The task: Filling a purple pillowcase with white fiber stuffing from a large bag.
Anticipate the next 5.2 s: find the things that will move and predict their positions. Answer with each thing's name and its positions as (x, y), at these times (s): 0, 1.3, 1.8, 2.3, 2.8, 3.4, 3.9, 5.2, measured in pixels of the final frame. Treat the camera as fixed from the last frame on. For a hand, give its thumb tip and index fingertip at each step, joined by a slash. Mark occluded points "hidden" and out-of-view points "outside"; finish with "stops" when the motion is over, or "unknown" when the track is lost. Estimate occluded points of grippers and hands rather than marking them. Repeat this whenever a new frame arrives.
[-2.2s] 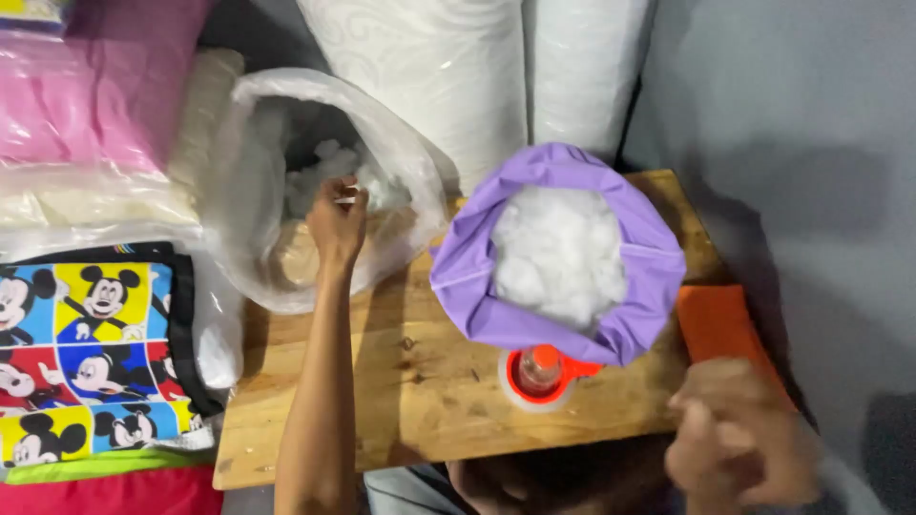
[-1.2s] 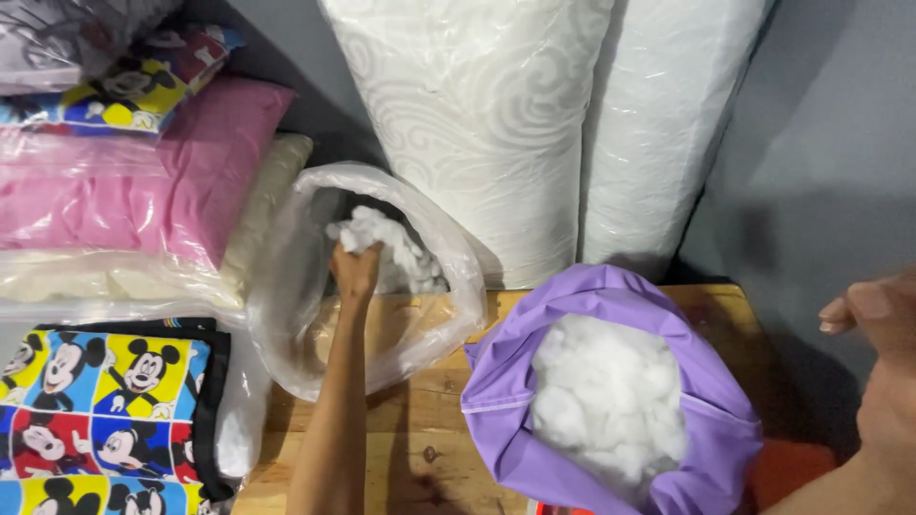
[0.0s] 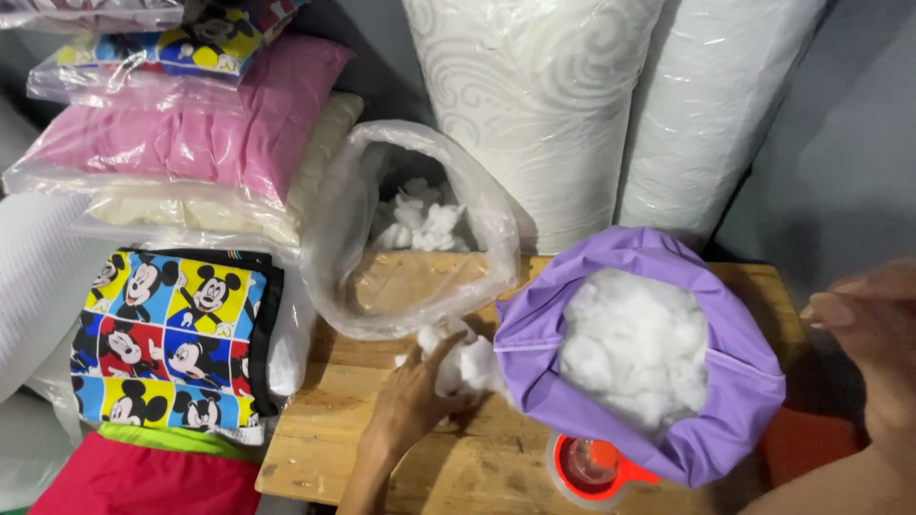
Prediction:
handful of white fiber stuffing: (455, 360) (459, 371) (454, 367) (443, 372) (444, 375) (431, 384) (412, 380) (387, 408)
small tuft of white stuffing: hidden (498, 404) (485, 501) (662, 374) hidden hidden hidden hidden
small tuft of white stuffing: hidden hidden hidden hidden hidden (495, 405) (525, 421) hidden
left hand: (478, 403)/(465, 332) (473, 364)/(473, 336) (469, 359)/(466, 334) (463, 374)/(471, 348) (460, 374)/(472, 351) (458, 345)/(450, 341) (451, 350)/(447, 343) (429, 391)/(444, 368)
right hand: (829, 300)/(833, 309) (491, 425)/(507, 395) (474, 514)/(479, 479) (646, 374)/(651, 352) (614, 407)/(611, 405) (485, 413)/(490, 391) (525, 434)/(543, 410) (634, 310)/(598, 276)

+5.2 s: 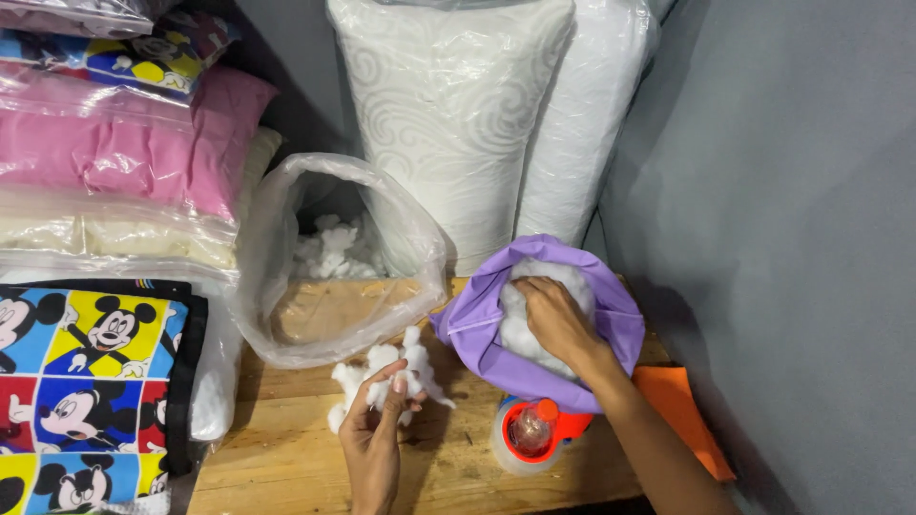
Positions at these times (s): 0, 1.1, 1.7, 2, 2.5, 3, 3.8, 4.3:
handful of white fiber stuffing: (384, 382) (384, 382) (384, 382) (384, 382) (384, 382) (384, 382) (363, 393) (358, 394)
left hand: (400, 383)/(407, 364) (405, 386)/(412, 402) (476, 386)/(482, 374) (426, 380)/(430, 369) (373, 385)/(375, 377) (391, 400)/(382, 372) (366, 416)/(381, 374) (404, 403)/(391, 377)
right hand: (542, 305)/(513, 282) (540, 328)/(519, 319) (484, 399)/(472, 383) (543, 300)/(540, 297) (532, 322)/(517, 309) (424, 388)/(406, 373) (416, 414)/(416, 413) (426, 396)/(408, 379)

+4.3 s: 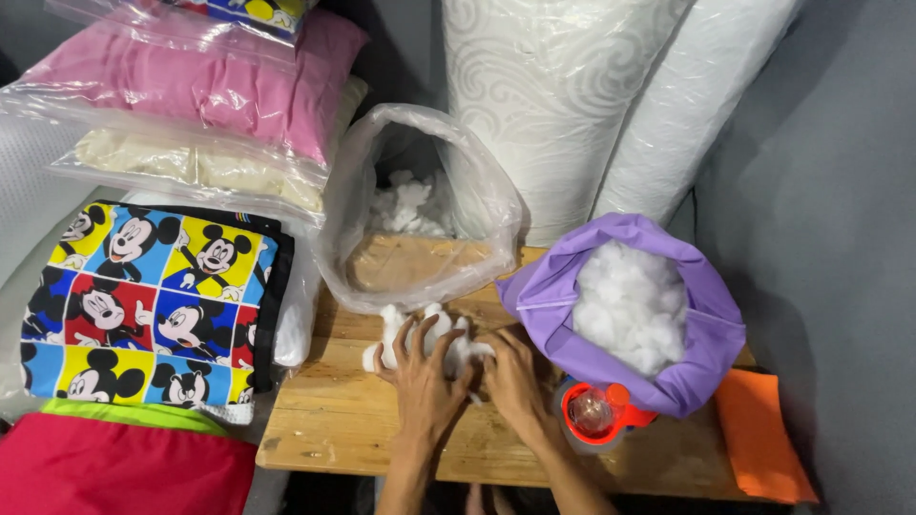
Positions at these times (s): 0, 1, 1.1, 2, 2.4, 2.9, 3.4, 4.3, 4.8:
handful of white fiber stuffing: (426, 345) (420, 345) (420, 347) (410, 346) (410, 346) (410, 346) (410, 346) (415, 344) (399, 349)
left hand: (470, 360)/(461, 334) (456, 360)/(456, 340) (461, 358)/(453, 341) (647, 307)/(648, 299) (584, 326)/(589, 328) (586, 327)/(583, 306) (548, 295)/(544, 294) (437, 338)/(440, 311) (419, 357)/(430, 321)
right hand: (490, 357)/(474, 339) (485, 371)/(476, 350) (482, 376)/(478, 368) (640, 321)/(637, 313) (665, 325)/(681, 308) (649, 309)/(664, 296) (606, 323)/(580, 313) (455, 368)/(451, 315) (499, 374)/(491, 361)

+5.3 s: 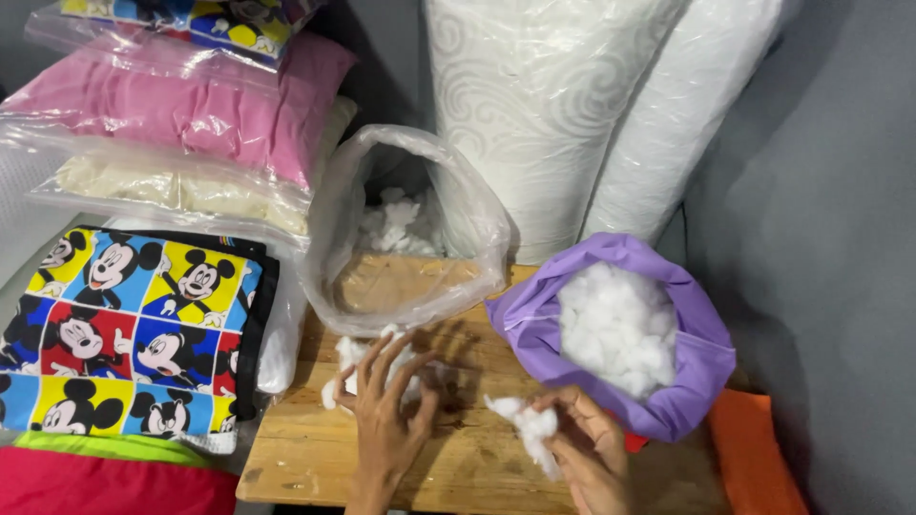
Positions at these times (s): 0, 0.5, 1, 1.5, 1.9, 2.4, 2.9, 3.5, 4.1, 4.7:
wispy tuft of white stuffing: (530, 426) (685, 401) (671, 338) (694, 337) (724, 334) (682, 335) (646, 333) (625, 320) (651, 330) (612, 295)
left hand: (429, 386)/(434, 358) (561, 348)/(548, 321) (660, 354)/(656, 300) (618, 331)/(629, 321) (631, 351)/(641, 340) (670, 349)/(664, 334) (638, 340)/(654, 320) (639, 332)/(639, 339) (653, 335)/(661, 325) (606, 297)/(614, 278)
right hand: (537, 432)/(541, 407) (684, 407)/(686, 381) (655, 351)/(667, 343) (682, 348)/(703, 352) (708, 351)/(726, 353) (683, 355)/(687, 347) (678, 347)/(678, 337) (680, 359)/(662, 348) (666, 349)/(670, 339) (680, 350)/(678, 339)

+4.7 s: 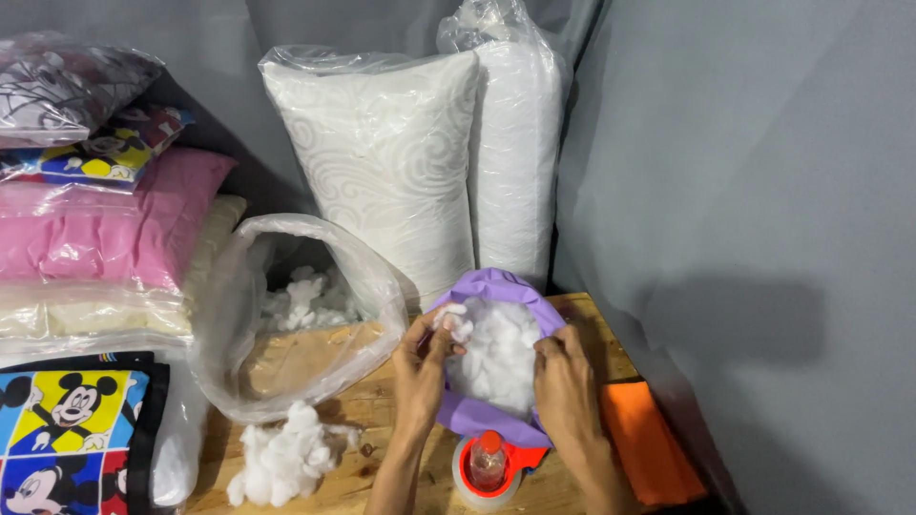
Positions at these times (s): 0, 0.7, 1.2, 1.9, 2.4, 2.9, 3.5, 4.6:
left hand: (449, 325)/(456, 307) (475, 360)/(475, 326) (487, 341)/(488, 324) (475, 360)/(480, 340) (424, 375)/(418, 390) (424, 373)/(407, 402) (423, 378)/(410, 399) (302, 457)/(279, 434)
right hand: (538, 356)/(536, 347) (527, 328)/(526, 318) (515, 355)/(505, 347) (496, 360)/(493, 341) (462, 361)/(463, 333) (449, 358)/(450, 321) (460, 332)/(468, 301) (343, 402)/(344, 384)

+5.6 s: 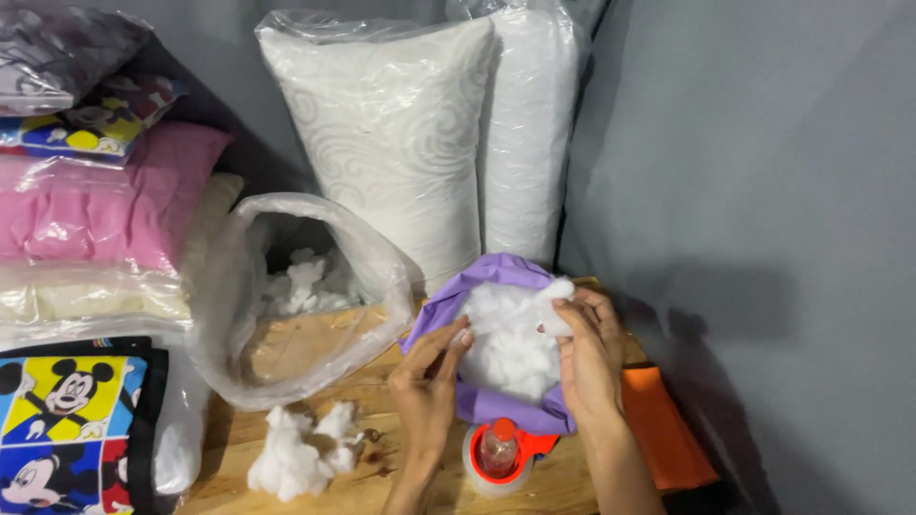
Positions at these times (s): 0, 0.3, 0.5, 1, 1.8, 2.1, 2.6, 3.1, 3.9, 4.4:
large tuft of white stuffing: (552, 306) (607, 299) (602, 305) (567, 311) (588, 302) (572, 317) (583, 311) (566, 328) hidden hidden
left hand: (469, 339)/(467, 323) (429, 321)/(417, 305) (443, 315)/(438, 295) (489, 330)/(483, 309) (464, 313)/(472, 292) (514, 366)/(498, 364) (466, 293)/(463, 282) (509, 335)/(502, 343) (479, 320)/(484, 302) (470, 302)/(436, 261)
right hand: (558, 303)/(573, 295) (608, 300)/(628, 292) (609, 305)/(629, 298) (566, 308)/(582, 300) (596, 307)/(589, 281) (552, 314)/(569, 310) (570, 308)/(587, 306) (546, 319)/(565, 310) (524, 341)/(522, 325) (524, 338)/(522, 307)

